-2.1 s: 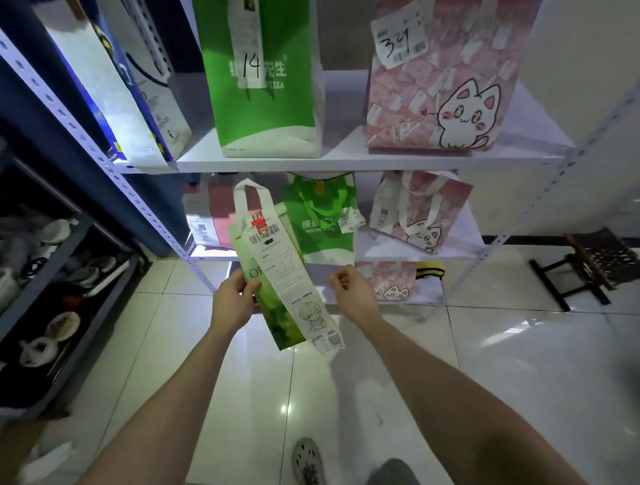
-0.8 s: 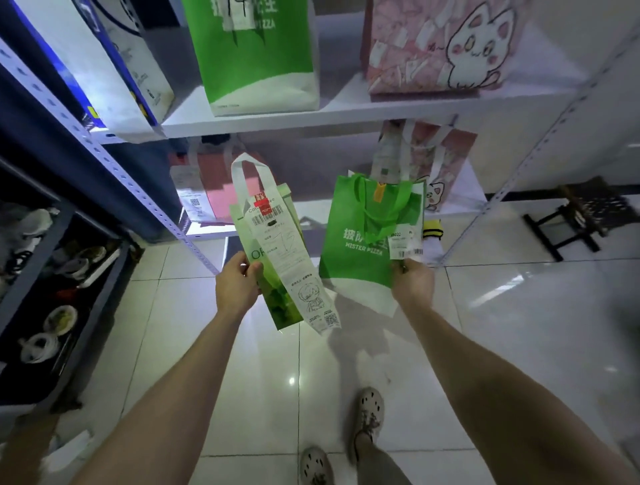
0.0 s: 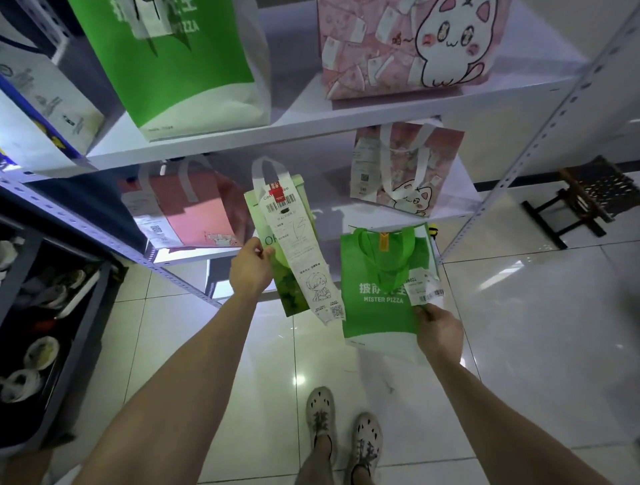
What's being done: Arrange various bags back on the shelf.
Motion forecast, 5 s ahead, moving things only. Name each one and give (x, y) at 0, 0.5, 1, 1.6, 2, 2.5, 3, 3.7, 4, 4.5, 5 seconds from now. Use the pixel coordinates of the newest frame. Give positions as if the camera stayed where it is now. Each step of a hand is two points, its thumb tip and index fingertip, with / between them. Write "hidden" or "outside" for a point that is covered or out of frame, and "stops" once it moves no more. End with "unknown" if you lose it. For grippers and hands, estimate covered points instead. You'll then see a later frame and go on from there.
tall light green bag with long receipt: (288, 245) (294, 196) (296, 186) (300, 182) stops
green Mister Pizza bag: (386, 288) (371, 279) (359, 277) (355, 287) (336, 320) (291, 306) (292, 273) (302, 265) stops
small pink patterned cat bag: (378, 248) (378, 248) (378, 248) (378, 248) (378, 248) (378, 248) (378, 248) (378, 248) (378, 248) (376, 259) (359, 307)
left hand: (267, 246)/(267, 248) (272, 202)/(274, 204) (278, 199)/(276, 206) (277, 228)/(276, 226) (306, 331)/(300, 327) (269, 318)/(272, 308) (272, 278)/(278, 269) (284, 273)/(278, 264) (326, 277)/(327, 275) (350, 272)/(345, 267) (329, 310)/(331, 302)
right hand: (424, 312)/(417, 314) (407, 306)/(401, 309) (394, 303)/(388, 309) (388, 311)/(384, 319) (374, 339)/(370, 345) (329, 312)/(324, 312) (326, 270)/(320, 274) (327, 268)/(330, 262) (368, 269)/(369, 270) (406, 264)/(407, 266) (390, 316)/(389, 318)

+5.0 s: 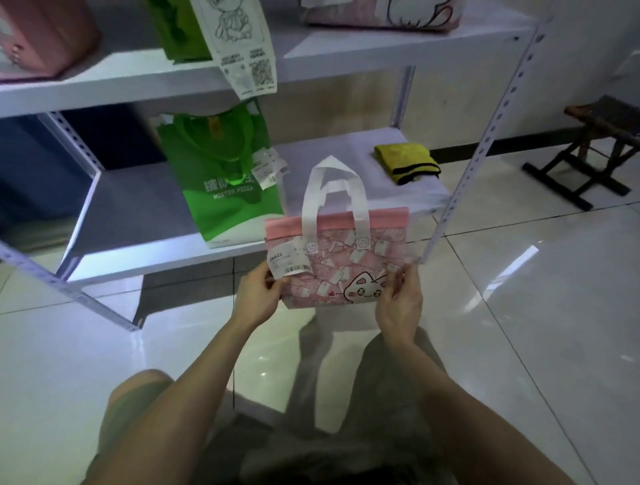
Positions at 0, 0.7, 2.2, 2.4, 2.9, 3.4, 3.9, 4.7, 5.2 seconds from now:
green Mister Pizza bag: (222, 180) (222, 180) (222, 180) (222, 180) (259, 168) (263, 178) (264, 179) (259, 172) (259, 172)
small pink patterned cat bag: (338, 260) (118, 298) (111, 215) stops
plain pink bag with small kitten drawing: (42, 35) (42, 35) (42, 35) (42, 35) (42, 35) (42, 35) (42, 35) (42, 35) outside
left hand: (284, 280)/(288, 265) (64, 330)/(59, 315) (82, 268)/(66, 255) (87, 277)/(68, 262) (250, 231)/(228, 210) (245, 244)/(235, 220) (239, 249)/(227, 220) (55, 158)/(45, 131) outside
right hand: (395, 276)/(393, 279) (196, 298)/(197, 301) (168, 226)/(174, 223) (186, 237)/(192, 231) (289, 193)/(310, 177) (315, 230)/(314, 216) (314, 229)/(315, 213) (124, 122)/(124, 120) outside/(61, 19)

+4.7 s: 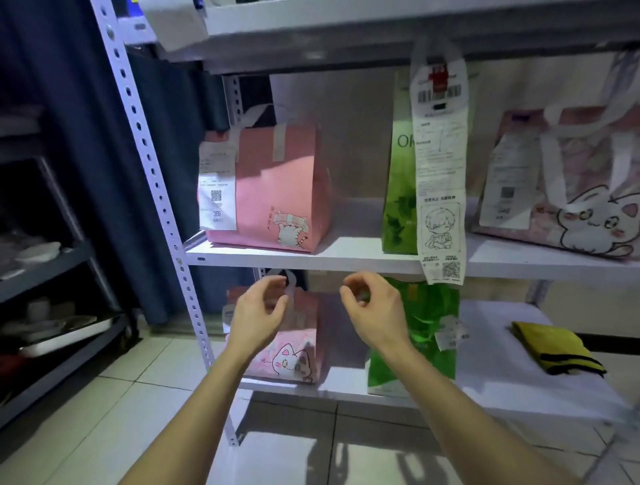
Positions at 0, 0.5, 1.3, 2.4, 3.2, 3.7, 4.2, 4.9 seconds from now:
plain pink bag with small kitten drawing: (264, 188) (269, 190) (279, 188) (248, 245) (551, 417) (521, 358) (541, 368) (541, 368)
pink patterned cat bag with receipt 046: (565, 182) (565, 182) (565, 182) (565, 182) (565, 182) (565, 182) (565, 182) (553, 188)
left hand: (285, 296)/(286, 279) (252, 238)/(203, 205) (324, 239)/(318, 216) (228, 307)/(195, 283) (506, 453)/(472, 406) (476, 395)/(459, 366) (524, 347)/(523, 331) (536, 246)/(506, 211)
right hand: (345, 287)/(345, 285) (291, 228)/(318, 218) (409, 258)/(409, 251) (310, 292)/(342, 247) outside (557, 402)/(584, 390) (633, 338)/outside (632, 260)/outside

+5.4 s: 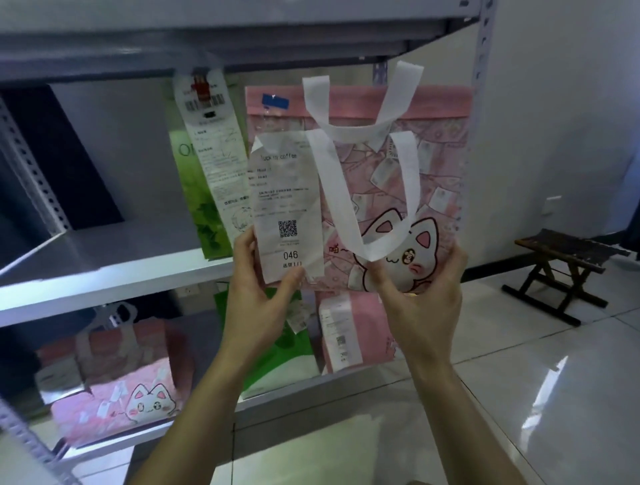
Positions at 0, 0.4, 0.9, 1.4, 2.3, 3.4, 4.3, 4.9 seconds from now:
plain pink bag with small kitten drawing: (355, 330) (355, 330) (355, 330) (355, 330) (355, 330) (411, 310) (347, 176) (354, 174)
pink patterned cat bag with receipt 046: (355, 190) (77, 131) (70, 219) (71, 216) (47, 222) stops
left hand: (298, 268)/(264, 226) (40, 276)/outside (6, 288)/outside outside (266, 370)/(262, 350) (369, 352)/(345, 312) (317, 236)/(302, 213) (277, 252)/(265, 228)
right hand: (372, 259)/(434, 233) (121, 249)/(206, 195) (105, 257)/(138, 246) (95, 273)/(133, 252) (319, 340)/(326, 331) (438, 343)/(472, 333) (377, 207)/(400, 195) (387, 202)/(398, 196)

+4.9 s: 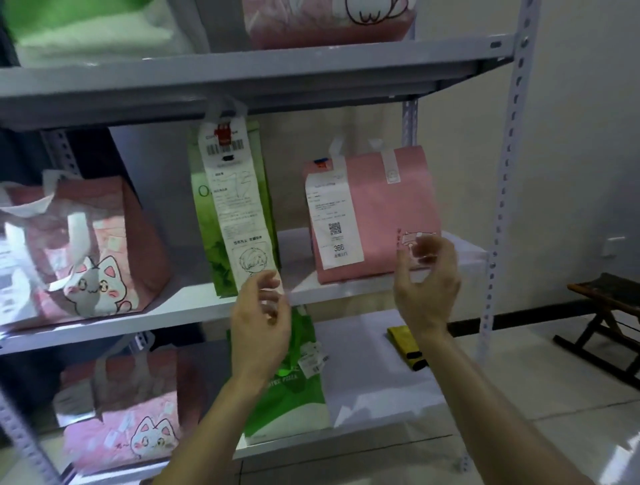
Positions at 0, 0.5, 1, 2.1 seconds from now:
tall light green bag with long receipt: (233, 205) (240, 211) (214, 214) (202, 213)
left hand: (286, 294)/(274, 269) (243, 294)/(216, 255) (213, 305)/(192, 261) (327, 283)/(306, 239)
right hand: (405, 249)/(418, 242) (266, 282)/(282, 246) (243, 293)/(248, 267) (385, 256)/(418, 240)

